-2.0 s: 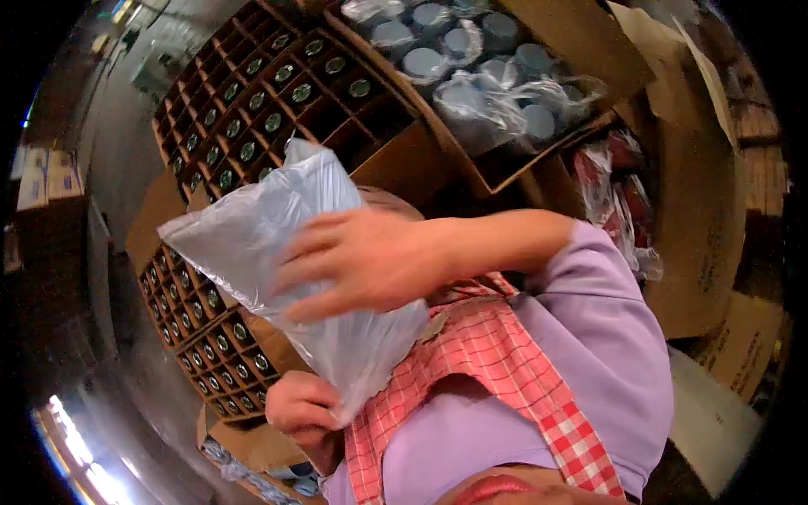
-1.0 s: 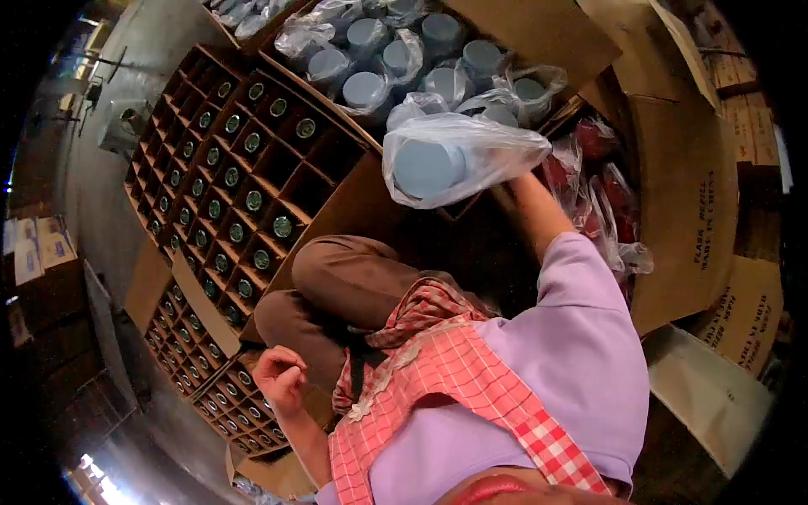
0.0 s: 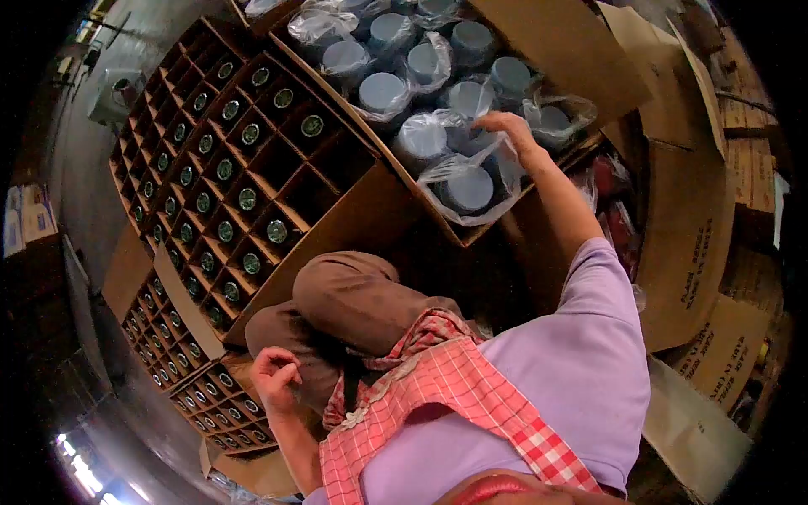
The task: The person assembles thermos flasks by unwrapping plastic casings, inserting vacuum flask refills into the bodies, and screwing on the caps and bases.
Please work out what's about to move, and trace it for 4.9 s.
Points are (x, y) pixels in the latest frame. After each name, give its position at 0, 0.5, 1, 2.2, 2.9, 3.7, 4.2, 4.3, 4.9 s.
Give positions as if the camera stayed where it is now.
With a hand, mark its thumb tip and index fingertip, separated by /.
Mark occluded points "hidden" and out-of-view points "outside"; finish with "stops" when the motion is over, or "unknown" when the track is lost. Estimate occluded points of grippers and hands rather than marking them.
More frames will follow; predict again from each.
blue plastic thermos body: (422, 139) (424, 155) (253, 331) (272, 329) (262, 303) (297, 281) (238, 279) (230, 297) (229, 276)
clear plastic bag: (427, 134) (419, 150) (257, 382) (203, 352) (414, 202) stops
blue plastic cup cap: hidden hidden hidden (346, 379) (353, 359) stops
round blue thermos base: hidden hidden hidden hidden (223, 233) (301, 180) (235, 235) (260, 219) (247, 219)
left hand: (291, 365)/(287, 358) (280, 354)/(279, 344) (209, 366)/(222, 314) (303, 418)/(240, 378) (293, 396)/(232, 368) (312, 393)/(243, 359) (192, 378)/(189, 350) (190, 388)/(177, 364) (196, 343)/(185, 331)
right hand: (485, 135)/(475, 124) (405, 126)/(413, 125) (355, 476)/(329, 479) (136, 261)/(142, 260) (389, 222)/(388, 225) (304, 243)/(308, 207) (214, 272)/(198, 250) (208, 220)/(214, 222) (221, 213)/(225, 211)

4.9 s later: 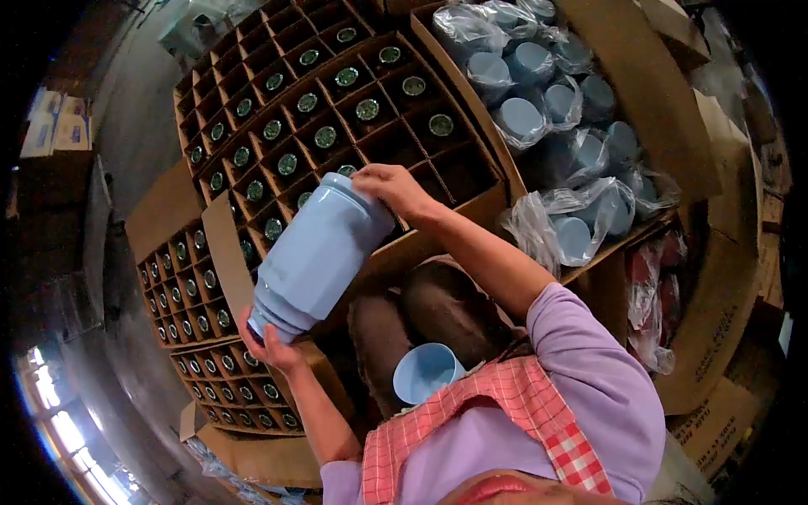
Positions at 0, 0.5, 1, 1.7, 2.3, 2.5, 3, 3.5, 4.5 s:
blue plastic thermos body: (321, 256) (276, 273) (269, 275) (343, 346) (384, 354) (381, 361) (435, 361) (459, 341) (353, 361)
round blue thermos base: (359, 199) (358, 217) stops
silver glass vacuum refill: (439, 125) (439, 125) (432, 116) (474, 414) (459, 398) (452, 376) (365, 363) (418, 341) hidden
left hand: (265, 326)/(248, 308) (238, 330)/(248, 317) (232, 341)/(237, 322) (242, 347)/(261, 303) (294, 331)/(320, 316) (290, 335)/(315, 321) (388, 480)/(267, 446) (416, 490)/(287, 470) (271, 388)/(277, 347)
right hand: (355, 185)/(351, 183) (375, 230)/(366, 221) (441, 114)/(433, 90) (435, 349)/(447, 305) (510, 406)/(504, 372) (472, 409)/(466, 368) (538, 306)/(496, 260) (548, 310)/(502, 258) (435, 291)/(416, 276)

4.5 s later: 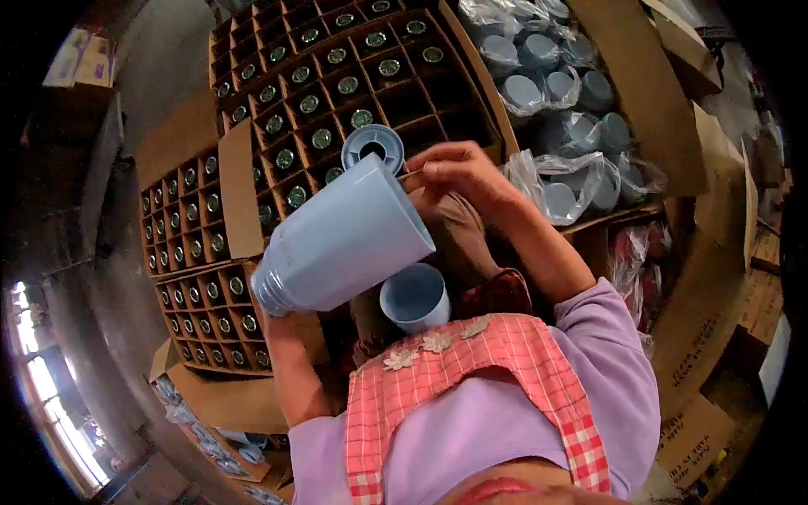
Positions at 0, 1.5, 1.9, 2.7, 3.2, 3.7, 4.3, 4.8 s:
blue plastic thermos body: (343, 240) (340, 224) (350, 212) (375, 212) (381, 206) (390, 200) (408, 225) (413, 204)
round blue thermos base: (372, 149) (381, 165) (403, 131) (442, 137) (457, 144) (468, 148) (498, 196) (506, 157)
left hand: (258, 263)/(272, 234) (293, 265)/(302, 242) (290, 264)/(290, 244) (262, 255)/(281, 232) (272, 248)/(290, 226) (286, 236)/(306, 220) (313, 241)/(331, 224) (301, 234)/(311, 216)
right hand: (427, 169)/(413, 166) (428, 233)/(402, 181) (418, 144)/(417, 148) (460, 134)/(445, 124) (469, 126)/(455, 132) (478, 149)/(469, 128) (503, 196)/(488, 179) (502, 159)/(493, 145)

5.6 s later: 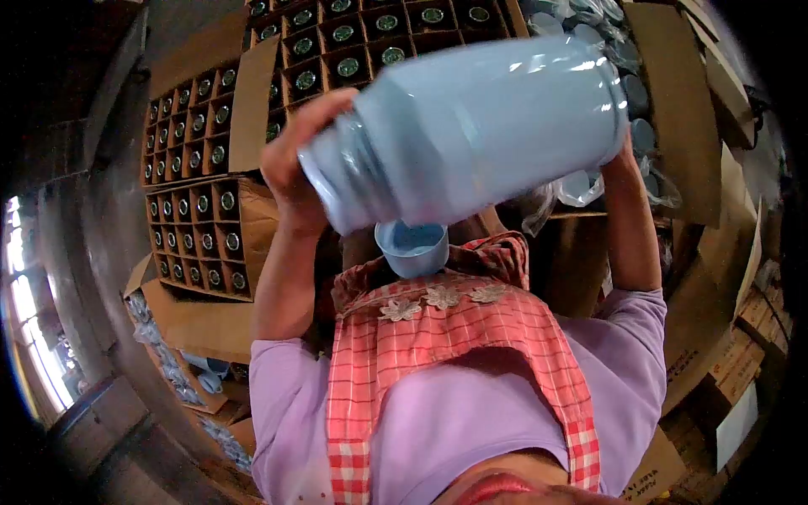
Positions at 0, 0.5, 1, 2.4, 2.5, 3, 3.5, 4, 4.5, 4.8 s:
blue plastic thermos body: (473, 133) (475, 153) (468, 146) (395, 155) (407, 169) (427, 147) (427, 147) (444, 157) (574, 71) (593, 87)
clear plastic bag: (537, 208) (537, 208) (537, 208) (552, 175) (544, 172) (468, 65) (415, 135) (447, 175) (568, 65) (600, 85)
blue plastic cup cap: (413, 247) (413, 247) (413, 247) (443, 244) (433, 259) (427, 257) (427, 257) hidden hidden hidden
round blue thermos base: (614, 101) (604, 112) (514, 76) (370, 74) (394, 102) (434, 78) (434, 78) hidden hidden hidden
left hand: (342, 133)/(344, 101) (363, 161)/(350, 126) (369, 232)/(393, 199) (323, 169)/(318, 142) (328, 167)/(322, 143) (385, 73)/(395, 68) (321, 181)/(324, 182) (385, 341)/(385, 319) (399, 187)/(405, 175) (427, 170)/(430, 158)
right hand: (581, 92)/(572, 82) (590, 105)/(570, 90) (545, 58)/(522, 77) (557, 182)/(561, 178) (562, 180)/(570, 181) (453, 78)/(450, 79) (493, 230)/(487, 221) (383, 193)/(374, 184) (605, 123)/(613, 118) (577, 137)/(585, 132)

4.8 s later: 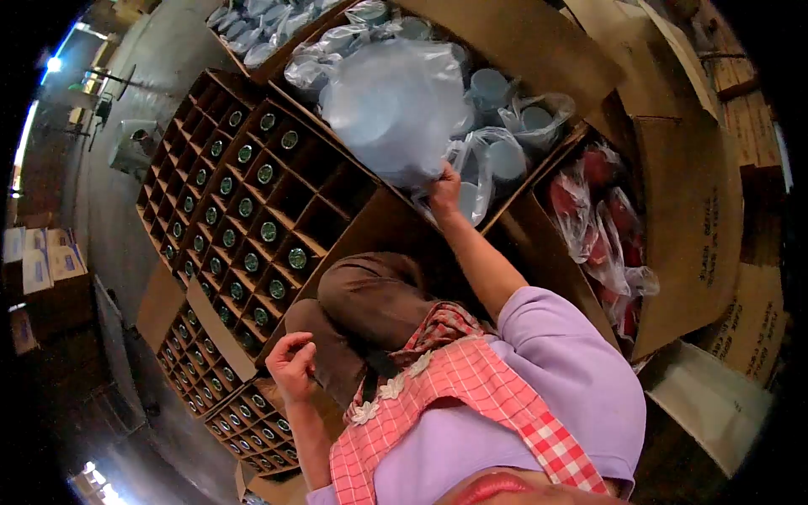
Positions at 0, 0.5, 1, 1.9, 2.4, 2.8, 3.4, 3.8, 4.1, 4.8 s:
blue plastic thermos body: (394, 116) (398, 136) (415, 151) stops
blue plastic thermos body: (504, 160) (504, 160) (504, 160) (350, 316) (337, 349) (342, 324) (331, 320) (356, 292) (344, 255) (229, 336)
clear plastic bag: (394, 111) (405, 128) (420, 150) stops
clear plastic bag: (504, 149) (504, 149) (504, 149) (343, 307) (307, 362) (306, 147) (459, 219) stops
blue plastic cup cap: hidden hidden hidden hidden hidden hidden hidden (372, 395) (341, 378) (341, 378)
blue plastic cup cap: hidden hidden hidden hidden hidden (354, 403) (365, 396) (380, 387) (351, 375) (351, 375)
round blue thermos base: hidden hidden hidden hidden hidden (289, 308) (267, 289) (279, 273) (289, 226) (211, 280)
left hand: (310, 346)/(305, 337) (317, 339)/(313, 330) (308, 338)/(306, 328) (295, 304)/(314, 280) (246, 365)/(254, 321) (298, 387)/(280, 371) (285, 373)/(277, 360) (343, 411)/(320, 371) (323, 420)/(265, 393) (236, 411)/(221, 396)
right hand: (424, 171)/(425, 160) (412, 193)/(413, 186) (468, 106)/(477, 106) outside/(354, 500) (279, 309)/(277, 292) (267, 132)/(266, 104) (308, 252)/(306, 251) (279, 275)/(290, 260) (277, 228)/(287, 217) (212, 291)/(207, 284)

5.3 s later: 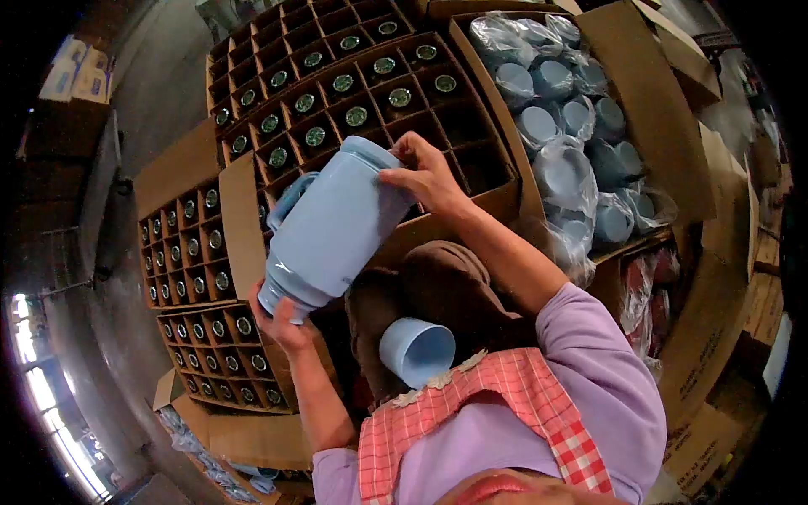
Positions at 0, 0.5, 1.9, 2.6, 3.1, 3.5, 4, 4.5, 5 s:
blue plastic thermos body: (331, 230) (287, 249) (373, 362) (400, 318) (445, 322) (431, 321) (396, 305) (373, 323) (381, 321)
round blue thermos base: (379, 159) (468, 145) stops
silver glass vacuum refill: (391, 200) (391, 200) (471, 332) (460, 268) (450, 221) (391, 244) (391, 257) (391, 272) hidden
left hand: (278, 299)/(264, 277) (248, 305)/(259, 291) (278, 361)/(304, 307) (321, 387)/(281, 326) (410, 457)/(260, 425) (367, 438)/(277, 392) (292, 352)/(292, 319) (299, 354)/(311, 320) (306, 362)/(314, 332)
right hand: (382, 178)/(388, 160) (429, 183)/(420, 167) (457, 281)/(455, 275) (486, 294)/(478, 246) (501, 256)/(465, 232) (522, 251)/(493, 219) (480, 318)/(461, 255) (479, 378)/(436, 319) (456, 346)/(428, 291)

